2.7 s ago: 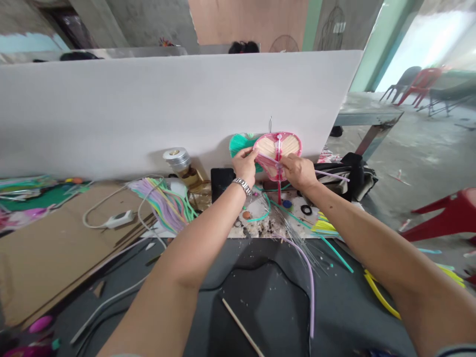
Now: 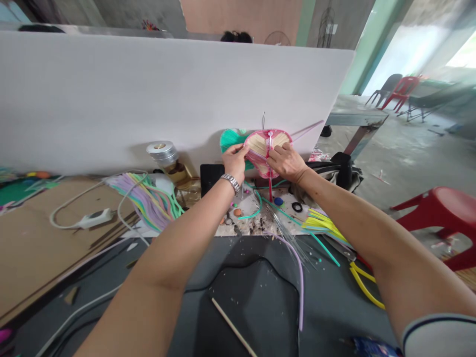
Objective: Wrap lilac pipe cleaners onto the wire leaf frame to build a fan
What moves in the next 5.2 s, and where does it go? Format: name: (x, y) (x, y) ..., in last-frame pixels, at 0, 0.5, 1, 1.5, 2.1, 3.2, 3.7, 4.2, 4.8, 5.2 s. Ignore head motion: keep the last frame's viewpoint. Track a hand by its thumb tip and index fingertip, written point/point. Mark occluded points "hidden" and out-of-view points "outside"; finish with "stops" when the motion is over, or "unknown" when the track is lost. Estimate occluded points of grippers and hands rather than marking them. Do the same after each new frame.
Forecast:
lilac pipe cleaner: (275, 154) (272, 157) (267, 160) (264, 160) (253, 177) outside outside outside outside outside
left hand: (249, 145)/(247, 146) (248, 145)/(247, 145) (246, 146)/(243, 148) (244, 146)/(241, 148) (206, 161)/(201, 169) outside outside outside outside outside
right hand: (268, 160)/(270, 165) (272, 159)/(270, 161) (277, 160)/(271, 160) (272, 163)/(268, 164) (269, 186)/(266, 185) outside outside outside outside outside

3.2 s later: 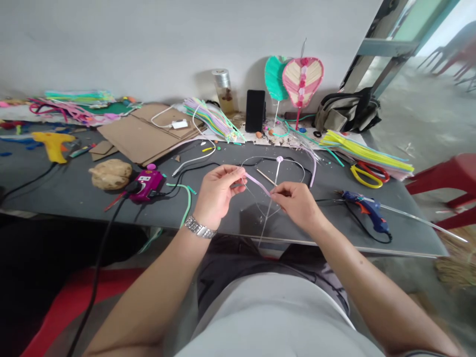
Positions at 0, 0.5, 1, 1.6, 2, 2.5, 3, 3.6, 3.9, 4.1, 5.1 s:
lilac pipe cleaner: (263, 188) (262, 189) (267, 192) (272, 196) (271, 197) (271, 202) (269, 204) (269, 206) (269, 204) (267, 205) (264, 207)
wire leaf frame: (271, 193) (270, 192) (275, 196) (281, 201) (281, 200) (278, 206) (276, 209) (276, 210) (276, 209) (274, 209) (272, 212)
left hand: (247, 170)/(241, 174) (248, 173)/(242, 178) (249, 178)/(246, 179) (250, 186)/(249, 184) (251, 188)/(249, 188) (254, 188)/(250, 189) (252, 188)/(248, 189) (252, 189)/(248, 190) (251, 189)/(242, 194) (252, 189)/(242, 191) (251, 191)/(243, 189)
right hand: (270, 196)/(270, 198) (269, 194)/(271, 201) (273, 197)/(275, 204) (278, 200)/(280, 207) (279, 201)/(279, 206) (279, 207)/(279, 212) (277, 211)/(278, 216) (278, 212)/(277, 217) (277, 211)/(278, 217) (275, 211)/(277, 218) (274, 214)/(274, 220)

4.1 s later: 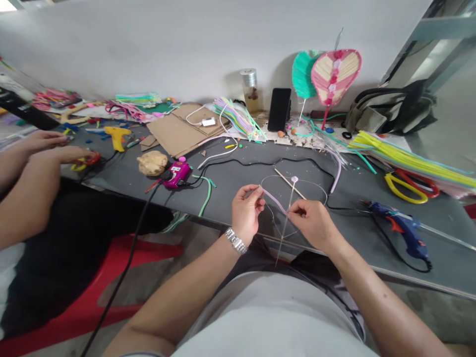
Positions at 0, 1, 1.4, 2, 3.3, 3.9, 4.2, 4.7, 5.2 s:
right hand: (288, 213)/(289, 221) (287, 216)/(286, 222) (287, 216)/(286, 222) (289, 214)/(288, 219) (288, 215)/(288, 220) (291, 213)/(289, 217) (290, 212)/(288, 216) (289, 212)/(287, 217) (294, 204)/(291, 209)

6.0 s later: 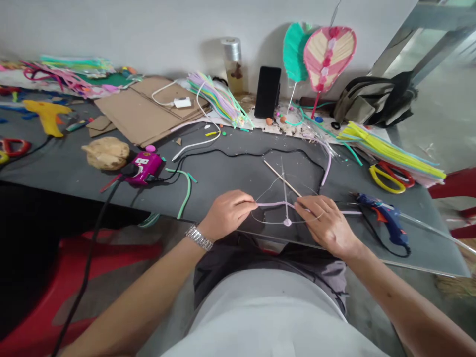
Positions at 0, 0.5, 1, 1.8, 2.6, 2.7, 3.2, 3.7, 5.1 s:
lilac pipe cleaner: (292, 205) (294, 209) (308, 211) (306, 212) (307, 206) (306, 206) (303, 205) (299, 203) (311, 204)
blue hot glue gun: (385, 213) (385, 213) (385, 213) (385, 213) (425, 209) (433, 209) outside (326, 206) (292, 205)
right hand: (309, 216)/(293, 210) (281, 210)/(273, 214) (268, 205)/(263, 213) (262, 208)/(259, 210) unknown

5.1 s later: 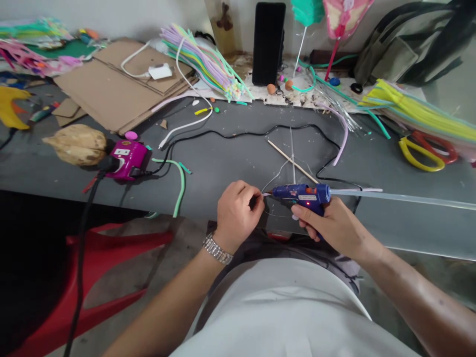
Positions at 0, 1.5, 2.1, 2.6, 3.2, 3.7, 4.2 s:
left hand: (257, 195)/(259, 200) (267, 189)/(264, 186) (263, 186)/(258, 185) stops
right hand: (291, 205)/(303, 223) (291, 201)/(296, 209) (287, 198)/(296, 212) (289, 197)/(298, 214) (288, 197)/(297, 214) (289, 197)/(297, 213) (291, 196)/(300, 216)

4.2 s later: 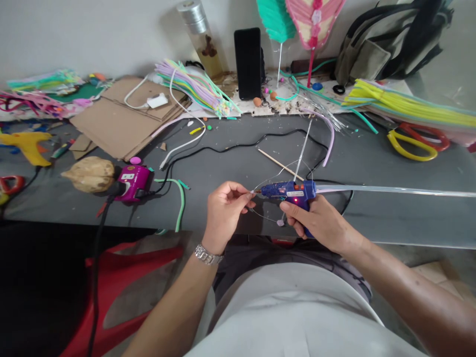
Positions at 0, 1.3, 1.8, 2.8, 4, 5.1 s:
lilac pipe cleaner: (320, 188) (320, 189) (324, 189) (305, 188) (321, 192) (318, 210)
wire leaf frame: (291, 188) (291, 189) (293, 190) (292, 189) (294, 191) (289, 198)
blue hot glue gun: (295, 193) (296, 193) (301, 193) (387, 180) (434, 180) (434, 180)
right hand: (279, 202)/(292, 220) (278, 202)/(292, 220) (282, 202)/(294, 222) (365, 194)/(358, 206) (268, 194)/(265, 200) (265, 205)/(261, 212)

